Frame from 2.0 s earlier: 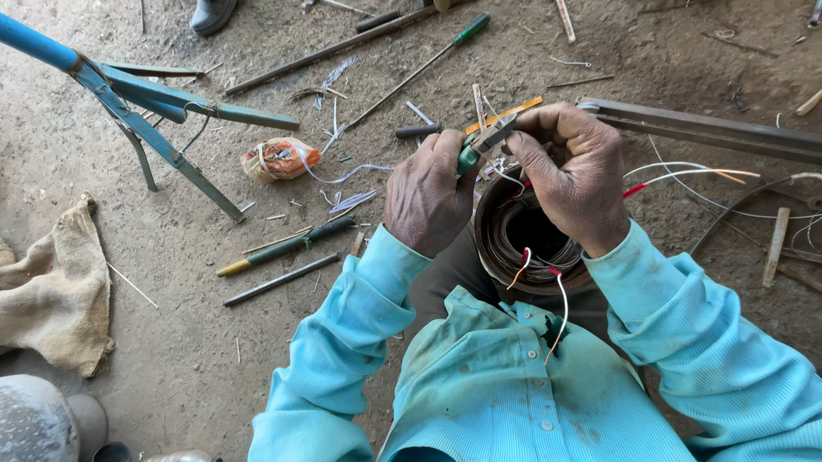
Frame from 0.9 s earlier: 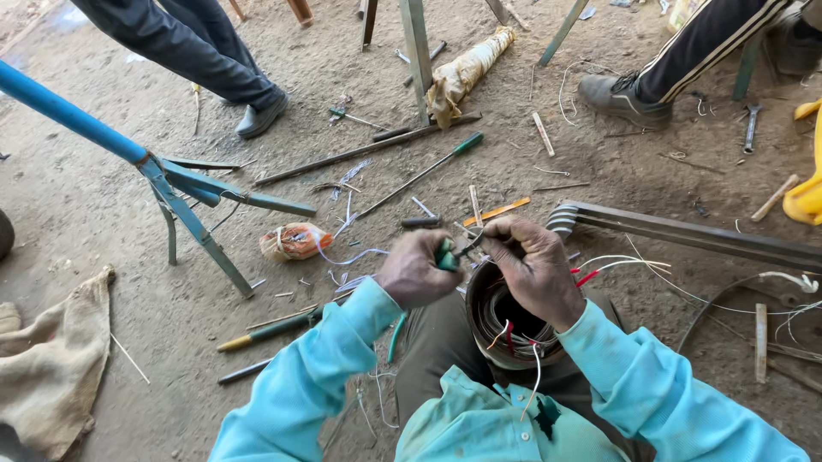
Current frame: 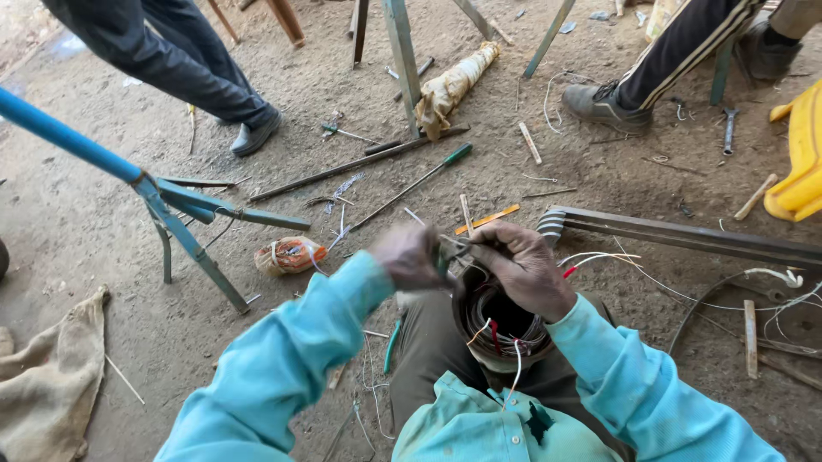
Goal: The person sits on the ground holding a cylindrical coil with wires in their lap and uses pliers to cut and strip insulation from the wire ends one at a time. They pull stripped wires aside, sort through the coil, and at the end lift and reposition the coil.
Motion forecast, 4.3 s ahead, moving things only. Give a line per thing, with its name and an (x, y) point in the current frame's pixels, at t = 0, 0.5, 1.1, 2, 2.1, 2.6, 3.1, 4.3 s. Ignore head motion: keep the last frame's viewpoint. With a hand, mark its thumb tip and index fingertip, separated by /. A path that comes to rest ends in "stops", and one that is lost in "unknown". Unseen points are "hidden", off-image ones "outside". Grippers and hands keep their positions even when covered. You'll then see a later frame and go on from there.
rusty cylindrical motor coil with red and white wires: (503, 321) (503, 321) (503, 321) (503, 321) (503, 321) (516, 310) (507, 304) (498, 262)
cutting pliers with green and white handles: (447, 254) (448, 236) (439, 237) (398, 255) (409, 275) (471, 238) (473, 234) (482, 216)
left hand: (461, 283)/(451, 275) (455, 233)/(449, 214) (450, 244)/(424, 240) (416, 253)/(415, 267) (429, 270)/(427, 284) (485, 245)/(478, 244) (493, 253)/(490, 246) (508, 259)/(487, 251)
right hand: (473, 256)/(469, 250) (475, 251)/(470, 247) (455, 250)/(475, 251) (493, 232)/(489, 229) (576, 231)/(568, 228) (599, 294)/(591, 289) (556, 271)/(543, 265) (544, 250)/(543, 260)

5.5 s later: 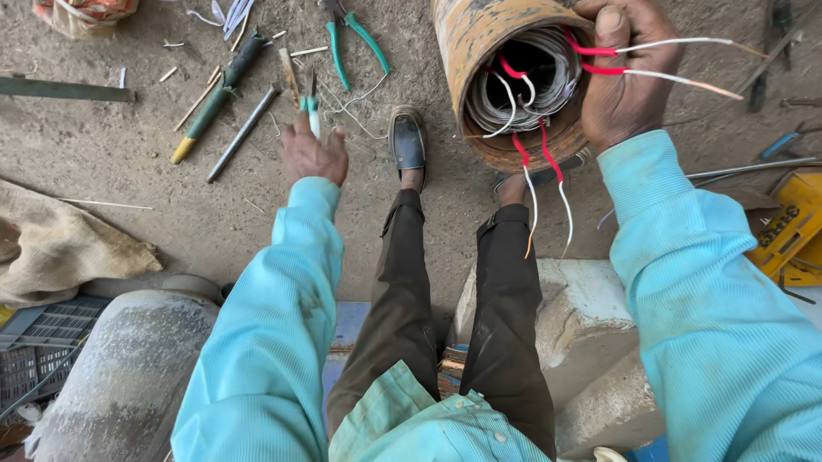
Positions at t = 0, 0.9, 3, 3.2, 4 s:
rusty cylindrical motor coil with red and white wires: (507, 64) (537, 94) (541, 104) (557, 102) (562, 124)
cutting pliers with green and white handles: (310, 109) (328, 48) stops
left hand: (339, 126)/(303, 102) (498, 66)/(478, 18) (497, 56)/outside (487, 45)/outside (462, 90)/(463, 61)
right hand: (608, 9)/(587, 15) outside/(632, 0) unknown

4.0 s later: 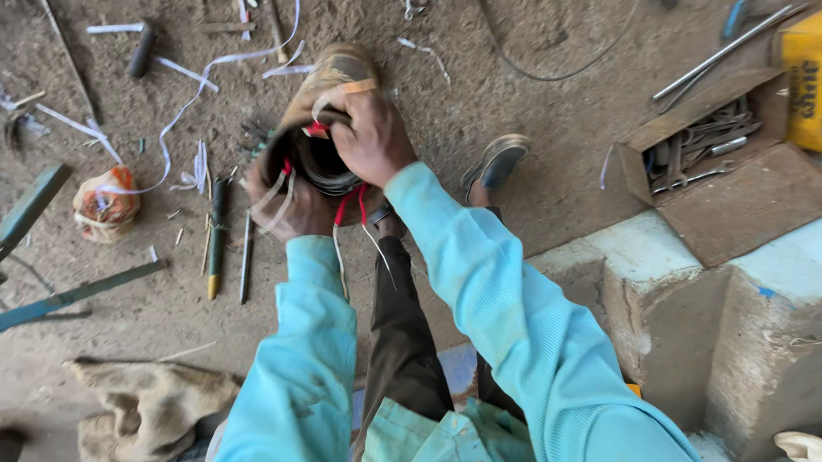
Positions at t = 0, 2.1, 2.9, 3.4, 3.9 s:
rusty cylindrical motor coil with red and white wires: (321, 131) (545, 129) (564, 218) (640, 255) (696, 237)
left hand: (284, 144)/(267, 124) (545, 81)/(538, 70) (520, 266)/(524, 225) (669, 283)/(671, 280) (745, 228)/(762, 220)
right hand: (322, 108)/(297, 84) (579, 129)/(586, 112) (566, 278)/(581, 248) (613, 282)/(603, 272) (664, 250)/(649, 249)

